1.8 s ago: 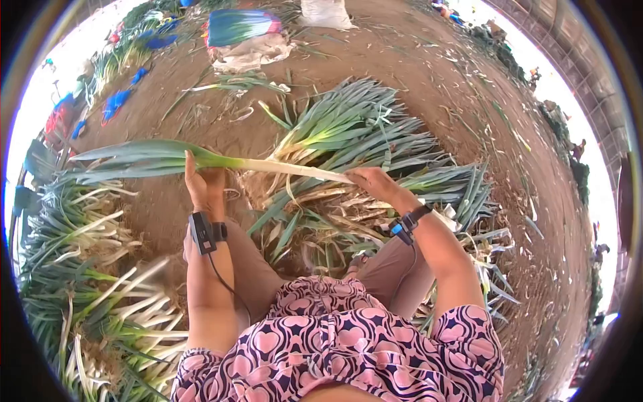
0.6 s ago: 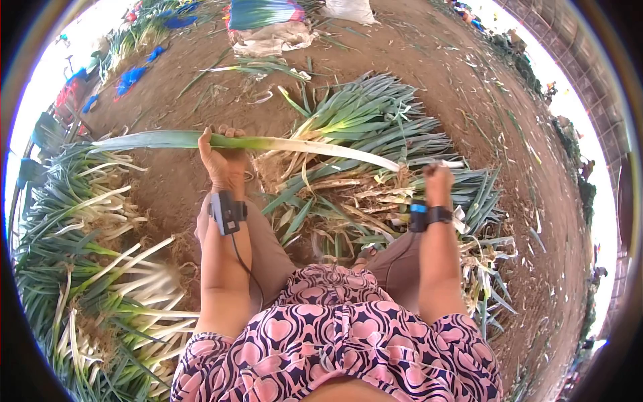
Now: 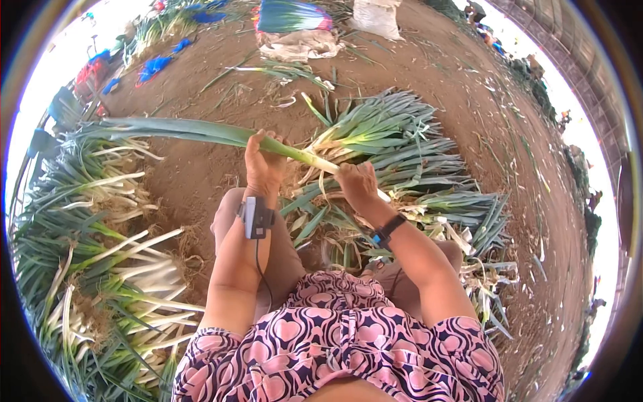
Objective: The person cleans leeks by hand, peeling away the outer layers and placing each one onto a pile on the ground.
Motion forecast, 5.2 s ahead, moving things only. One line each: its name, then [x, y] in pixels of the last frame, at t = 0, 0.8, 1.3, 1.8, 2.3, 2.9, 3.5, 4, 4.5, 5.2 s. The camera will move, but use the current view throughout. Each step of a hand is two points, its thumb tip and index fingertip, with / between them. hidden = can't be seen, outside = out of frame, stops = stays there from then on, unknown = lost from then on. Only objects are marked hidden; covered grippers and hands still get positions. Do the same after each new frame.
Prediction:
slender leek with long white stalk: [266, 145] [241, 124] hidden hidden hidden hidden hidden hidden hidden hidden
thick leek with broad green leaves: hidden hidden hidden [367, 193] [372, 188] [330, 147] [334, 108] [248, 122] [266, 126] [274, 133]
left hand: [261, 132]/[263, 134] [247, 137]/[236, 119] unknown
right hand: [340, 177]/[345, 173] [320, 164]/[317, 175] [323, 173]/[327, 171] [366, 199]/[364, 202] [375, 181]/[370, 186] [333, 146]/[323, 142] [343, 113]/[340, 110] [448, 163]/[441, 165] [380, 158]/[382, 146] [320, 150]/[316, 143]

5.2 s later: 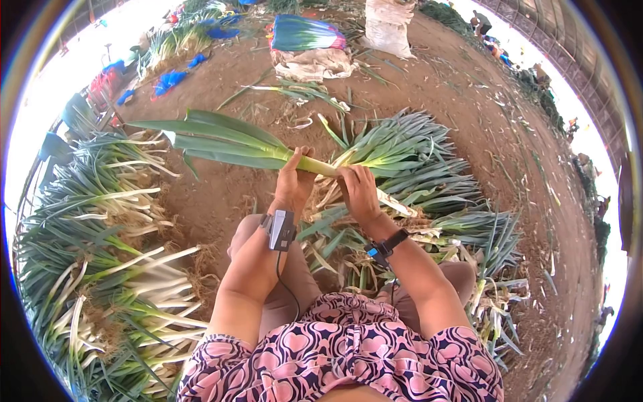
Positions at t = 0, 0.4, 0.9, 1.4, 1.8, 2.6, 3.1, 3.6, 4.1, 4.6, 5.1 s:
thick leek with broad green leaves: [299, 162] [293, 161] [296, 161] [309, 164] [317, 166] [317, 166] [302, 163] [300, 163] [296, 160] [290, 161] [290, 161]
left hand: [299, 149]/[298, 150] [292, 148]/[291, 150] [297, 148]/[296, 150] [305, 158]/[307, 154] [299, 150]/[306, 151] [310, 151]/[318, 152] [296, 146]/[300, 152] [291, 141]/[298, 152] [289, 142]/[300, 152] [283, 140]/[294, 151] [282, 142]/[295, 153]
right hand: [345, 180]/[340, 173] [343, 199]/[343, 192] [351, 179]/[352, 172] [354, 183]/[354, 181] [356, 191]/[360, 186] [366, 196]/[371, 189] [425, 188]/[427, 188] [376, 213]/[379, 192] [344, 192]/[340, 202] [357, 190]/[349, 195] [354, 196]/[353, 202]

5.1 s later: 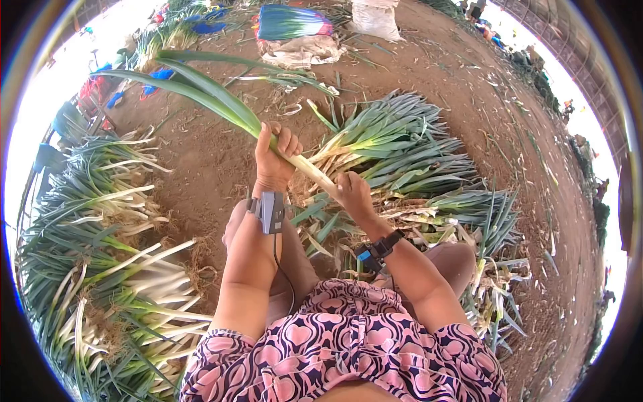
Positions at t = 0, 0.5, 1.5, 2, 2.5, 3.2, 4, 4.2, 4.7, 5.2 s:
thick leek with broad green leaves: [273, 143] [249, 143] [249, 147] [246, 147] [249, 147] [254, 146] [254, 150] [251, 152] [252, 154] [263, 159]
left hand: [262, 123]/[276, 133] [223, 130]/[248, 127] [229, 121]/[237, 115] [227, 123]/[236, 116] [229, 123]/[242, 113] [231, 124]/[250, 121] [231, 122]/[243, 135] [226, 126]/[241, 139] [225, 128]/[239, 140] [229, 136]/[239, 144]
right hand: [341, 175]/[341, 182] [447, 174]/[442, 176] [361, 206]/[361, 203] [353, 205]/[353, 202] [353, 205]/[358, 206] [383, 187]/[377, 191] [379, 186]/[381, 187] [408, 172]/[399, 176] [423, 178]/[431, 166] [440, 181]/[442, 180]

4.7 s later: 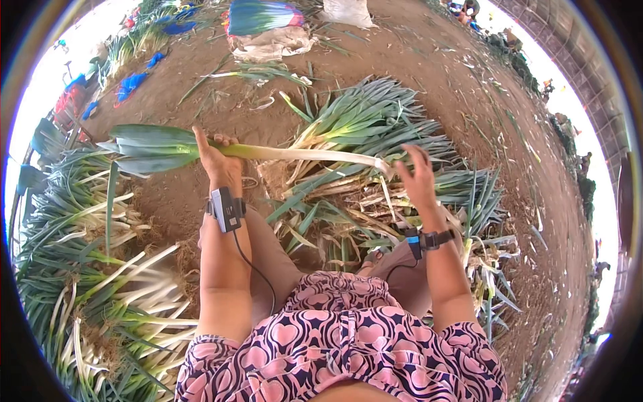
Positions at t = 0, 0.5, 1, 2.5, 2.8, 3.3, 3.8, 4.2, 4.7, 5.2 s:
thick leek with broad green leaves: [223, 151] [241, 152] [259, 144] [228, 152] [245, 158] [233, 162] [267, 148] [261, 140] [246, 140] [309, 92]
left hand: [194, 126]/[209, 137] [198, 135]/[210, 142] [224, 124]/[235, 136] [209, 132]/[216, 139] [222, 139]/[227, 146] [220, 143]/[229, 150] [264, 134]/[267, 136] [266, 129]/[268, 128] [264, 131]/[262, 128] [318, 157]/[317, 149]
right hand: [400, 161]/[408, 148] [419, 162]/[421, 162] [371, 153]/[362, 154] [396, 186]/[396, 194] [439, 186]/[441, 195] [477, 175]/[474, 170] [309, 163]/[305, 144] [303, 169]/[307, 180] [305, 171]/[306, 172] [321, 128]/[313, 138]

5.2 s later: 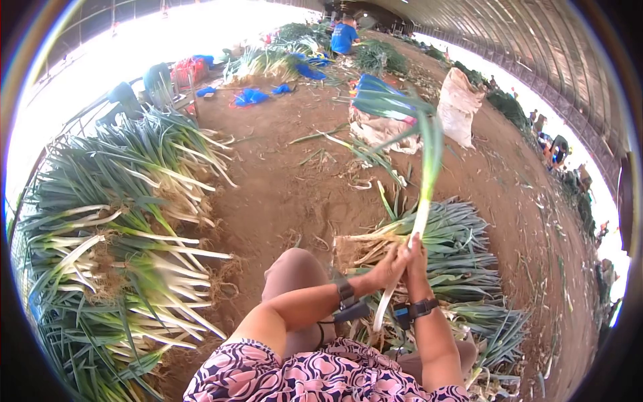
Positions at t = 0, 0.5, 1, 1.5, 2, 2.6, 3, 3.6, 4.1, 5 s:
thick leek with broad green leaves: [424, 206] [426, 277] [307, 165] [60, 188] [93, 197] hidden hidden hidden hidden hidden
leek with long pointed leaves: hidden hidden hidden hidden hidden [441, 313] [436, 300] [400, 284] [426, 281] [402, 230]
left hand: [406, 255]/[405, 248] [369, 289]/[366, 285] [264, 275]/[270, 271] [116, 211]/[109, 213] [352, 226]/[349, 222] [371, 262]/[369, 261] [376, 270]/[373, 268] [387, 286]/[385, 280] [380, 275]/[385, 270] [402, 238]/[399, 239]
right hand: [416, 234]/[407, 238] [439, 267]/[439, 260] [334, 175]/[347, 157] [334, 237]/[333, 239] [417, 311]/[421, 311] [422, 317]/[422, 323] [435, 298]/[437, 295] [395, 286]/[397, 279] [420, 275]/[430, 267] [401, 241]/[403, 237]

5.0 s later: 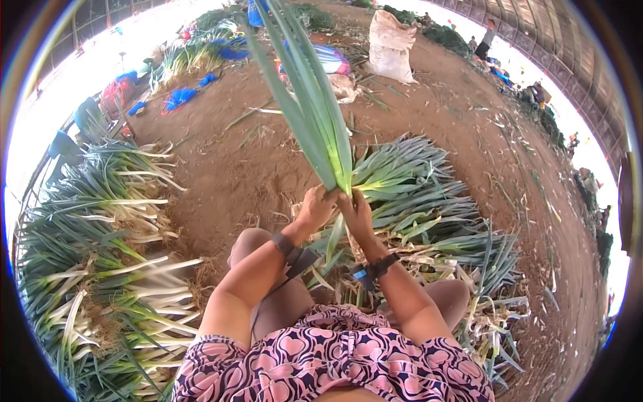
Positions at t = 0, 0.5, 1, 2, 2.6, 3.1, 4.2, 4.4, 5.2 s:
leek with long pointed leaves: [344, 183] [409, 174] [513, 180] [314, 193] [310, 195] [300, 193] [290, 188] [292, 186] [309, 182]
long green outer leek leaf: hidden [297, 174] [343, 226] [353, 285] stops
left hand: [342, 191]/[341, 193] [322, 195]/[328, 196] [314, 268]/[313, 260] [315, 179]/[320, 181] [316, 180]/[318, 189] [304, 175]/[311, 188] [280, 172]/[297, 181] [288, 171]/[301, 181] [324, 195]/[319, 179]
right hand: [343, 195]/[346, 190] [425, 170]/[408, 169] [532, 179]/[516, 170] [354, 233]/[355, 224] [379, 202]/[380, 203] [486, 226]/[479, 234] [321, 212]/[325, 202] [320, 203]/[325, 204] [340, 193]/[342, 201]

